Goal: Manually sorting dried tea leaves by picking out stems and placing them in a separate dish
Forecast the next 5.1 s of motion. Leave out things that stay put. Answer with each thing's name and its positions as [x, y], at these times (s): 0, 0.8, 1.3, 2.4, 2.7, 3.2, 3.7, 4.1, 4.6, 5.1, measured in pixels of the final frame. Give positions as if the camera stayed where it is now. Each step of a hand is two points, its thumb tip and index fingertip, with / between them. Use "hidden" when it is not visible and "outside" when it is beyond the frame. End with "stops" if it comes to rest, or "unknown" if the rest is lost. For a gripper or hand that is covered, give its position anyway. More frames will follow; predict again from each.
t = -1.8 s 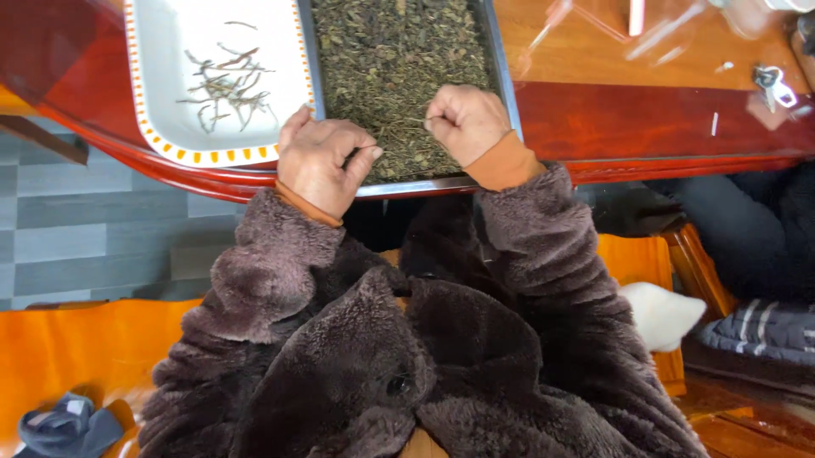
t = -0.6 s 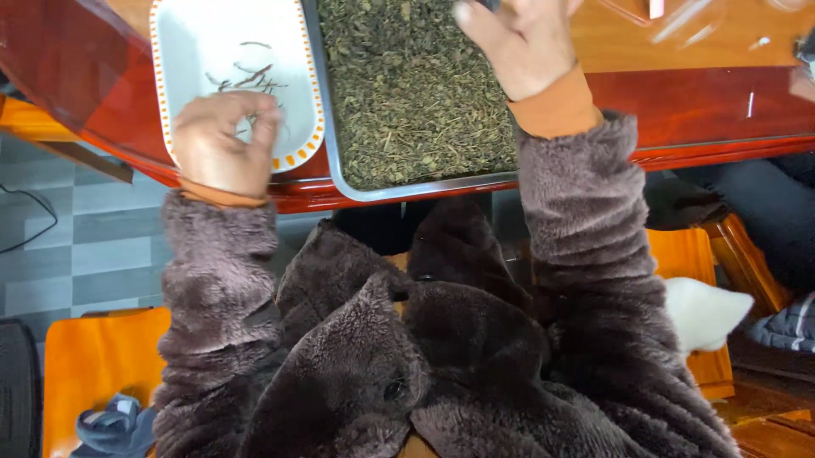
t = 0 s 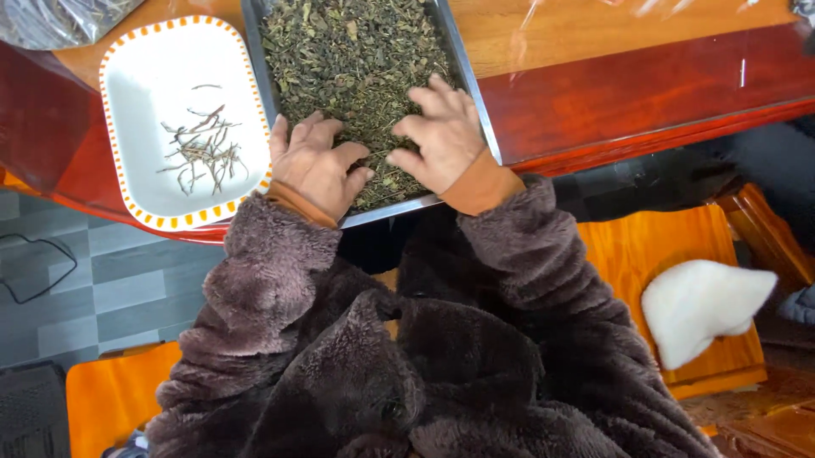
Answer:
left hand: [370, 173]/[365, 151] [322, 125]/[319, 128] [305, 125]/[313, 112] [350, 160]/[345, 157] [349, 151]/[344, 148] [310, 113]/[306, 125] [286, 119]/[288, 121] [317, 115]/[319, 120] [342, 141]/[343, 141] [347, 181]/[344, 176]
right hand: [393, 157]/[399, 138] [388, 136]/[398, 144] [374, 147]/[383, 158] [385, 170]/[390, 171] [383, 154]/[400, 162] [427, 110]/[422, 120] [412, 136]/[412, 141] [390, 126]/[386, 120] [397, 107]/[410, 116] [422, 104]/[425, 105]

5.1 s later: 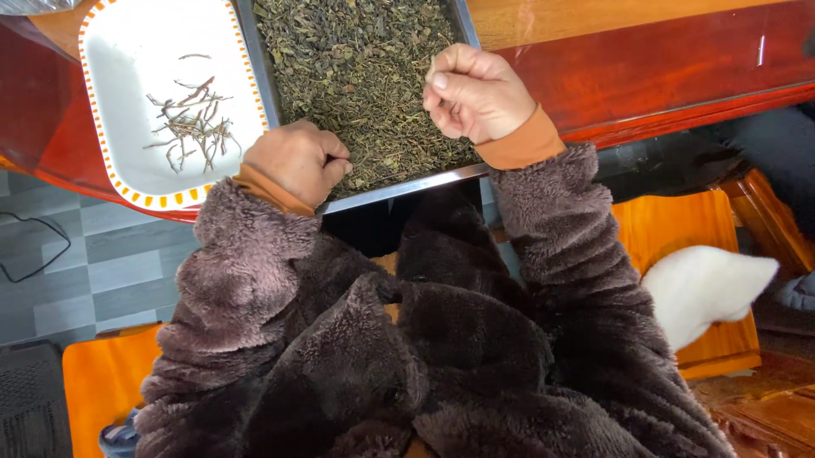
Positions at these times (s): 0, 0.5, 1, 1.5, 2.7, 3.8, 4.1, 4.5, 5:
left hand: [349, 162]/[346, 156] [333, 125]/[339, 139] [317, 107]/[327, 115] [320, 121]/[317, 114] [334, 150]/[335, 151] [321, 121]/[323, 119] [328, 143]/[333, 145] [322, 134]/[326, 133] [314, 126]/[317, 128]
right hand: [431, 80]/[435, 80] [430, 92]/[425, 75] [384, 153]/[380, 150] [376, 153]/[382, 155] [444, 93]/[451, 88] [462, 80]/[447, 79] [460, 83]/[444, 82] [462, 80]/[447, 81] [456, 85]/[444, 82]

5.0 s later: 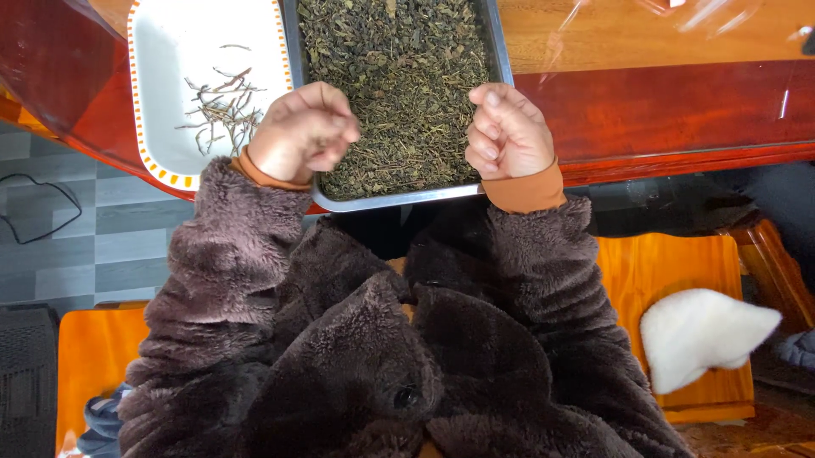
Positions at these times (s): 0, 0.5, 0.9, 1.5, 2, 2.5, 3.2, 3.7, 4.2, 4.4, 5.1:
left hand: [345, 122]/[348, 123] [363, 156]/[354, 154] [354, 143]/[353, 152] [353, 124]/[346, 138] [356, 128]/[357, 133] [349, 117]/[367, 105] [415, 183]/[410, 183] [400, 175]/[396, 180] [403, 170]/[394, 176] [402, 170]/[391, 177] [396, 153]/[395, 142]
right hand: [486, 98]/[474, 95] [393, 172]/[393, 163] [398, 157]/[398, 157] [425, 111]/[424, 132] [403, 159]/[397, 162] [408, 149]/[408, 156] [449, 101]/[448, 117] [450, 111]/[439, 115] [421, 165]/[419, 151] [424, 158]/[424, 153] [422, 144]/[422, 140]

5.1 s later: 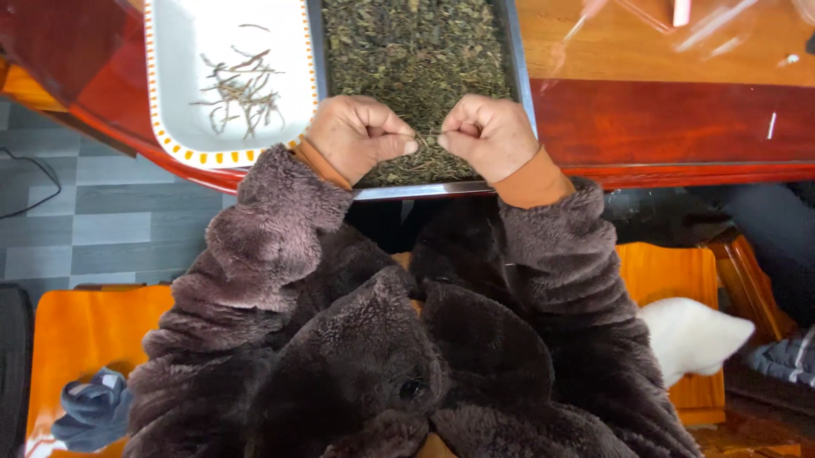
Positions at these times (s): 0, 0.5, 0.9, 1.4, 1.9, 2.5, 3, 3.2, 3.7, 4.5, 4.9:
thin hooked tea stem: [427, 136] [274, 40] [212, 32] stops
left hand: [419, 143]/[419, 132] [216, 44]/[223, 38] [145, 32]/[167, 2] [321, 96]/[331, 104] [419, 168]/[407, 167] [424, 126]/[425, 121] [415, 101]/[423, 99] [329, 79]/[329, 73] [282, 117]/[288, 116] [385, 126]/[391, 126] [402, 129]/[408, 127]
right hand: [442, 137]/[443, 132] [267, 46]/[268, 52] [247, 16]/outside [506, 69]/[507, 60] [519, 101]/[522, 89] [522, 101]/[524, 90] [520, 103]/[521, 93] [521, 103]/[522, 93] [520, 102]/[522, 91] [446, 132]/[447, 130] [440, 132]/[443, 132]

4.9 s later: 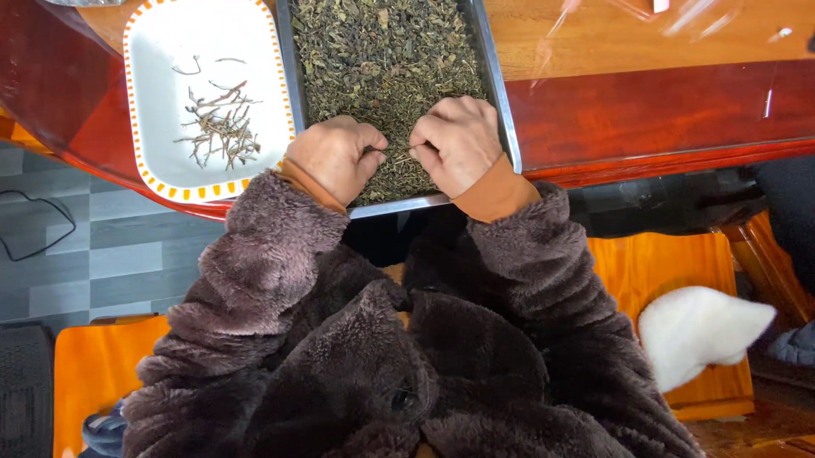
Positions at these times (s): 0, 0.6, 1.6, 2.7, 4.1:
small thin tea stem: [386, 150] hidden [367, 110] [395, 142] hidden
left hand: [377, 148]/[382, 145] [395, 156]/[393, 158] [362, 127]/[369, 100] [393, 141]/[398, 139] [383, 128]/[388, 128]
right hand: [416, 146]/[417, 147] [442, 132]/[428, 120] [444, 126]/[442, 122] [430, 138]/[427, 136] [437, 130]/[435, 133]

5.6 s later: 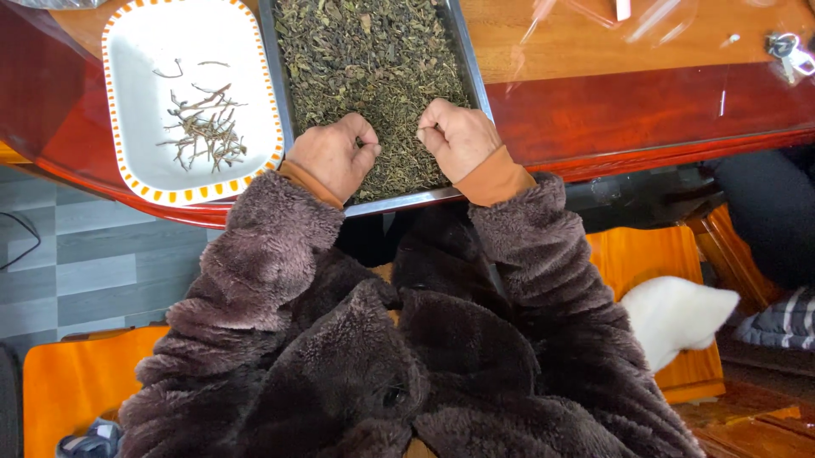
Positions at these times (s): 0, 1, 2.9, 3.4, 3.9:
left hand: [370, 144]/[370, 143] [221, 87]/[220, 87] [250, 130]/[239, 104] [261, 133]/[250, 107] [265, 134]/[255, 108]
right hand: [424, 131]/[423, 133] [260, 92]/[250, 106] unknown

